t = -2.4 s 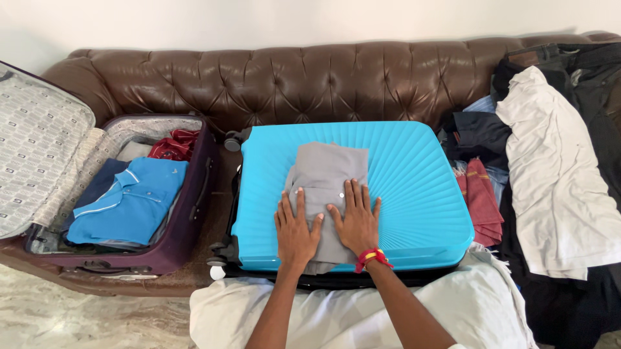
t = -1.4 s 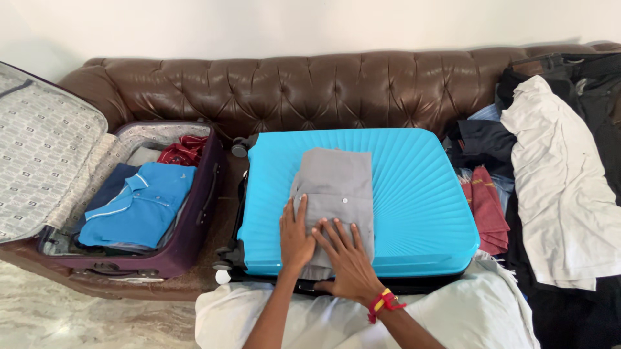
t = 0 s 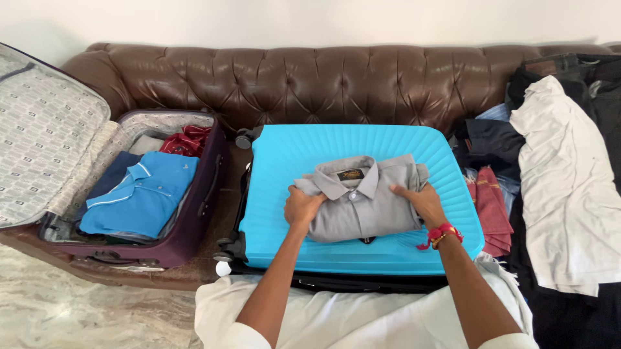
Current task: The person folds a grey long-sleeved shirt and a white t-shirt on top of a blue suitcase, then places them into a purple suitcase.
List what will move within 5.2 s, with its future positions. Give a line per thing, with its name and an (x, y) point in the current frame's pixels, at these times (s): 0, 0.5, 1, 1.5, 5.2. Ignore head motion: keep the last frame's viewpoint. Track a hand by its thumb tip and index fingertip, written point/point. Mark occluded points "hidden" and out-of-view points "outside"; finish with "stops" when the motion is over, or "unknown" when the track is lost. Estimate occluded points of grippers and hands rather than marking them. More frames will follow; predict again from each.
grey long-sleeved shirt: (359, 200) (360, 197) (359, 198) (361, 201) (75, 186)
left hand: (331, 194)/(297, 190) (330, 184)/(306, 178) (368, 182)/(346, 163) (370, 191)/(346, 184) (121, 188)/(116, 179)
right hand: (395, 187)/(403, 184) (384, 193)/(410, 184) (392, 188)/(417, 179) (428, 179)/(442, 180) unknown

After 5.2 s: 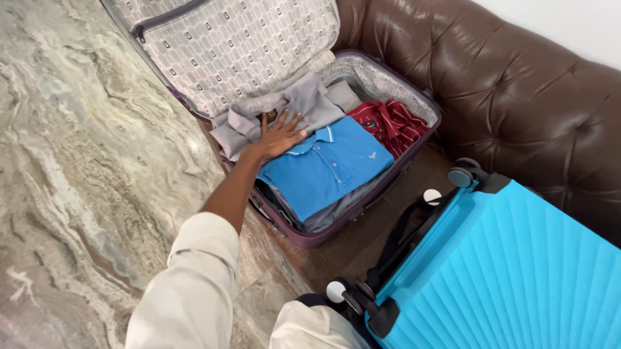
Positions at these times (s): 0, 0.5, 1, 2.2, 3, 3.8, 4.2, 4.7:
grey long-sleeved shirt: (277, 118) (278, 116) (274, 119) (261, 120) (381, 162) stops
left hand: (303, 135)/(304, 120) (300, 129)/(290, 101) (301, 123)/(292, 98) (305, 121)/(297, 108) (389, 193)/(391, 176) (490, 338)/(488, 298) (478, 326)/(479, 290) (497, 343)/(494, 302)

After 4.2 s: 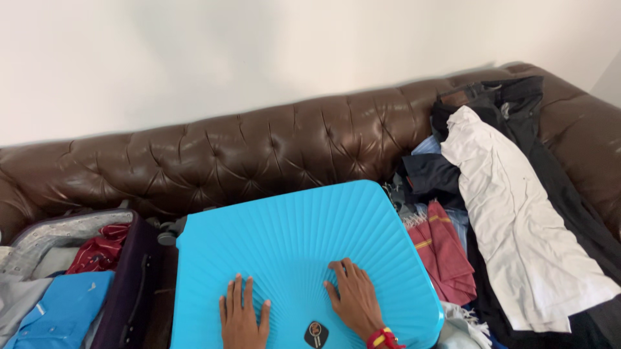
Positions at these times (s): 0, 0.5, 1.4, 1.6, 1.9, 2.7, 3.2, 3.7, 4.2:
white t-shirt: (514, 218) (514, 218) (514, 218) (514, 218) (514, 218) (510, 213) (491, 189) (326, 233) (316, 248)
left hand: (265, 300)/(247, 280) (267, 300)/(248, 281) (268, 301)/(248, 281) (268, 300)/(249, 280) (268, 301)/(249, 282) (276, 277)/(256, 263) (274, 279)/(254, 261) (274, 283)/(259, 263) (257, 284)/(249, 281)
right hand: (327, 283)/(333, 270) (328, 284)/(333, 269) (410, 285)/(419, 264) (464, 274)/(481, 257) (495, 275)/(518, 262) (514, 255)/(523, 256) (526, 213)/(536, 210) (277, 242)/(271, 234) (359, 228)/(374, 205)

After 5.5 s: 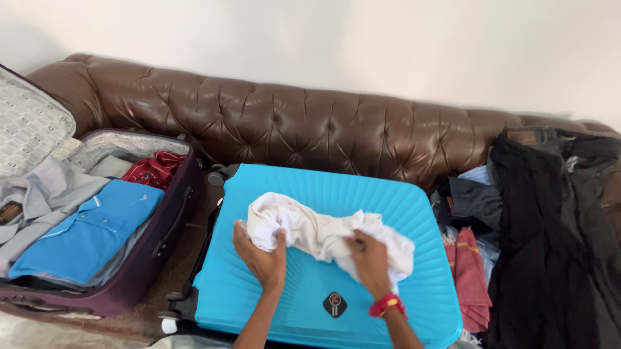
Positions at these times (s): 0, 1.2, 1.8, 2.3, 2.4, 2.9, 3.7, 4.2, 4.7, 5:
white t-shirt: (328, 236) (343, 253) (343, 255) (328, 244) (334, 234) (354, 279) (371, 158) (342, 267) (335, 240) (328, 231)
left hand: (281, 232)/(244, 222) (302, 284)/(304, 279) (286, 259)/(268, 230) (224, 211)/(223, 205) (188, 186)/(187, 184) (150, 238)/(157, 228) (135, 188)/(166, 166) (158, 348)/(188, 336) (182, 270)/(185, 260) (196, 260)/(174, 256)
right hand: (347, 238)/(353, 230) (421, 266)/(422, 251) (380, 260)/(391, 231) (447, 217)/(443, 205) (492, 203)/(487, 191) (532, 131)/(523, 114) (531, 200)/(513, 182) outside/(489, 335) (489, 277)/(473, 260) (464, 245)/(464, 246)

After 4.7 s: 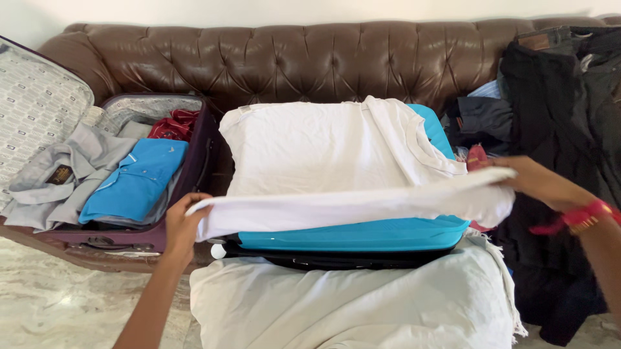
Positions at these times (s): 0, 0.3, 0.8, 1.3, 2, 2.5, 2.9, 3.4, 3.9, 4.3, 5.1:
white t-shirt: (344, 165) (338, 166) (336, 164) (339, 167) (342, 173) (337, 169) (338, 167) (332, 170) (338, 171) stops
left hand: (210, 207)/(211, 199) (220, 203)/(200, 202) (235, 217)/(221, 214) (275, 213)/(279, 196) (352, 212)/(350, 185) (388, 194)/(382, 183) (375, 169)/(370, 161) (392, 188)/(378, 167) (382, 195)/(373, 169) (308, 200)/(292, 178) (276, 182)/(263, 160)
right hand: (493, 186)/(477, 174) (469, 164)/(470, 167) (461, 195)/(469, 198) (466, 181)/(477, 167) (421, 198)/(418, 195) (448, 171)/(471, 161) (453, 182)/(448, 187) (444, 170)/(454, 163) (465, 177)/(483, 169) (459, 187)/(475, 181) (401, 194)/(408, 171)

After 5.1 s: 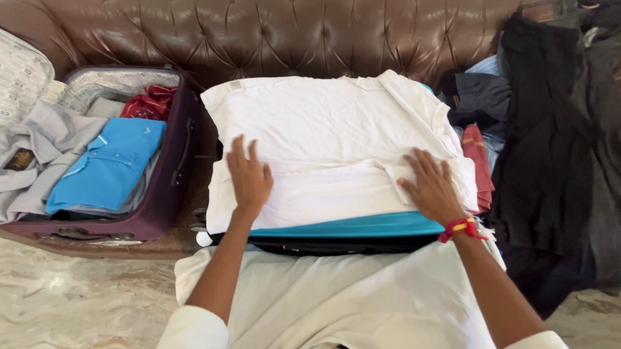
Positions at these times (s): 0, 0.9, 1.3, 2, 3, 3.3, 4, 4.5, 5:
white t-shirt: (335, 153) (347, 155) (349, 160) (349, 152) (352, 169) (352, 157) (350, 154) (351, 160) (347, 163)
left hand: (266, 165)/(252, 141) (259, 120)/(249, 102) (238, 93)/(231, 88) (203, 86)/(203, 90) (272, 162)/(266, 157) (261, 108)/(253, 103) (267, 120)/(257, 121) (266, 167)/(256, 171) (253, 136)/(249, 133)
right hand: (400, 178)/(407, 154) (431, 95)/(435, 88) (473, 85)/(474, 85) (510, 97)/(507, 88) (401, 121)/(405, 103) (415, 73)/(415, 66) (465, 93)/(461, 92) (458, 140)/(461, 128) (440, 169)/(446, 154)

